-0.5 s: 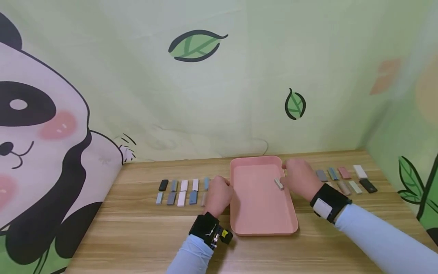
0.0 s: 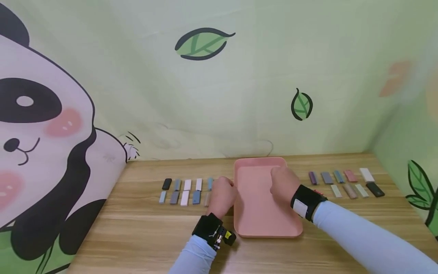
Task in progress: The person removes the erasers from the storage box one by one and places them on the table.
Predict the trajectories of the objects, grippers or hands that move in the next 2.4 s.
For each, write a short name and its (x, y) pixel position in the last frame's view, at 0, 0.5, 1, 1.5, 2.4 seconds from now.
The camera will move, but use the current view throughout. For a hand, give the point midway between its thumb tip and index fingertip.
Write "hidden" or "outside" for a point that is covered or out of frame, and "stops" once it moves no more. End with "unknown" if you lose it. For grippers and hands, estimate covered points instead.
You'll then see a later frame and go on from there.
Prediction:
small light gray eraser: hidden hidden hidden (274, 181) (317, 192)
right hand: (267, 180) (266, 178) (268, 178) (266, 179) (306, 182)

